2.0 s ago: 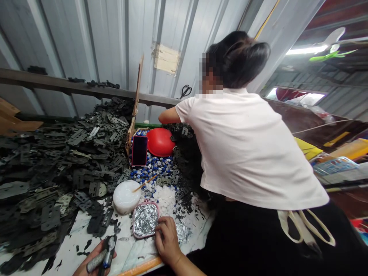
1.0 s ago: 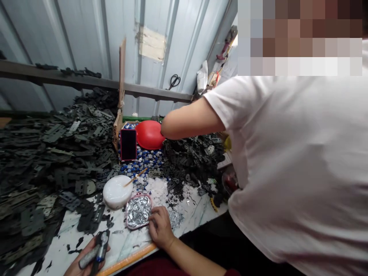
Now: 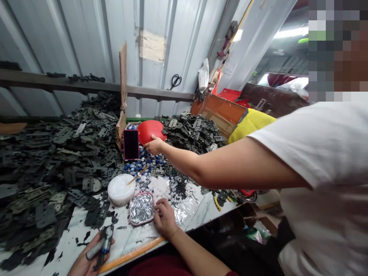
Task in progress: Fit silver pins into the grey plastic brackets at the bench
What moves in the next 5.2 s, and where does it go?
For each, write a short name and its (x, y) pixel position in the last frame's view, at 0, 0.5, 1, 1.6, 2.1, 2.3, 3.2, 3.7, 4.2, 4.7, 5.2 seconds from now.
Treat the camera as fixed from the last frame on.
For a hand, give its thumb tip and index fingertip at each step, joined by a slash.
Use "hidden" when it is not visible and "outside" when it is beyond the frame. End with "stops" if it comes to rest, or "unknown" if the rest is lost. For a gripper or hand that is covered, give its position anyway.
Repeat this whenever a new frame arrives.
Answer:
grey bracket assembly with blue part: (105, 244) (106, 243) (106, 241) (132, 227) (139, 227) (139, 229) (149, 225) (145, 231) (135, 230) (116, 220) (119, 216)
thin wooden stick: (138, 176) (138, 176) (138, 176) (138, 176) (138, 176) (138, 176) (138, 176) (138, 176) (138, 176) (131, 169) (146, 184)
left hand: (103, 237)/(104, 229) (105, 243)/(104, 229) (104, 245)/(104, 232) (133, 220)/(130, 218) (144, 226)/(138, 219) (144, 229)/(138, 219) (153, 223)/(149, 215) (147, 228)/(146, 219) (139, 227)/(136, 221) (118, 213)/(114, 210) (119, 211)/(114, 209)
right hand: (157, 210)/(153, 209) (159, 207)/(155, 207) (160, 207)/(157, 207) (176, 196)/(173, 195) (199, 194)/(196, 195) (195, 191)/(193, 192) (150, 214)/(152, 217) (146, 217)/(145, 218) (142, 178)/(142, 177) (139, 160)/(139, 165) (153, 172)/(153, 176)

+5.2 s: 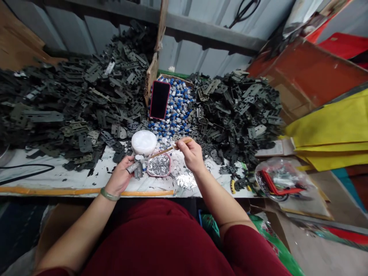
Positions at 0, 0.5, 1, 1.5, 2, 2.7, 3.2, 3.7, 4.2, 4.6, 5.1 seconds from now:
grey bracket assembly with blue part: (140, 166) (147, 177) (154, 179) (158, 180) (155, 178) (157, 186) (159, 187) (158, 188) (161, 186) stops
grey plastic bracket plate: hidden hidden hidden (194, 157) (175, 164) (158, 182) (160, 183) (159, 185) (162, 183) (161, 182) (162, 186)
thin wooden stick: (170, 149) (163, 138) stops
left hand: (141, 163)/(136, 160) (149, 173)/(146, 169) (156, 174)/(153, 170) (160, 176)/(159, 171) (158, 173)/(155, 169) (164, 189)/(161, 176) (165, 189)/(161, 178) (167, 187)/(162, 178) (170, 185)/(164, 180) (167, 179)/(165, 173) (169, 188)/(164, 182)
right hand: (180, 138)/(178, 143) (187, 142)/(184, 141) (182, 142)/(181, 140) (193, 158)/(194, 162) (176, 168)/(176, 169) (167, 178)/(166, 182) (169, 179)/(170, 181) (201, 155)/(198, 150) (191, 169)/(190, 171) (168, 178)/(167, 177) (165, 176)/(165, 178)

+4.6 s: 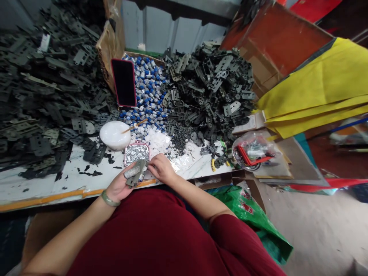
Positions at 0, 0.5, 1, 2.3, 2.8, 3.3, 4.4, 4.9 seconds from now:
grey bracket assembly with blue part: (137, 176) (139, 178) (138, 180) (137, 184) (135, 186) (136, 177) (125, 175) (127, 171)
grey plastic bracket plate: (137, 172) (139, 176) (138, 178) (137, 183) (135, 185) (136, 175) (124, 174) (126, 169)
left hand: (141, 168)/(142, 163) (147, 177)/(141, 172) (142, 170)/(146, 170) (137, 183)/(138, 181) (138, 186)/(139, 180) (136, 181)/(136, 174) (128, 169)/(127, 166) (125, 164)/(127, 162)
right hand: (146, 167)/(145, 166) (141, 165)/(142, 167) (167, 153)/(165, 153) (140, 174)/(141, 175) (140, 179)/(141, 176) (133, 187)/(137, 176) (118, 189)/(119, 171) (125, 182)/(125, 167)

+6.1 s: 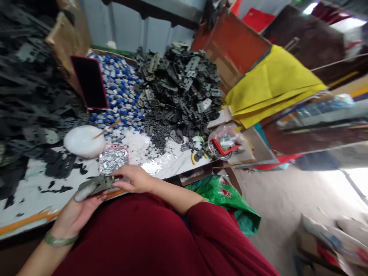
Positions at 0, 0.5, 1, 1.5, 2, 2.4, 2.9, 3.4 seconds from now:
grey bracket assembly with blue part: (99, 186) (109, 181) (105, 184) (108, 183) (105, 184) (106, 184) (91, 185) (90, 187)
grey plastic bracket plate: (98, 183) (109, 179) (105, 182) (107, 181) (105, 182) (106, 182) (91, 184) (90, 186)
yellow-and-black-handled pliers: (197, 154) (200, 157) (197, 157) (199, 155) (197, 155) (198, 156) (135, 176) (130, 182)
left hand: (101, 181)/(100, 178) (109, 179)/(107, 176) (106, 181)/(106, 177) (106, 179)/(110, 174) (105, 180)/(107, 178) (105, 178)/(107, 176) (90, 184)/(86, 179) (84, 186)/(86, 181)
right hand: (117, 183)/(115, 175) (200, 156)/(204, 160) (194, 136)/(194, 138) (191, 160)/(198, 158) (192, 157)/(199, 155) (194, 160)/(196, 155) (142, 180)/(143, 179) (137, 187)/(138, 186)

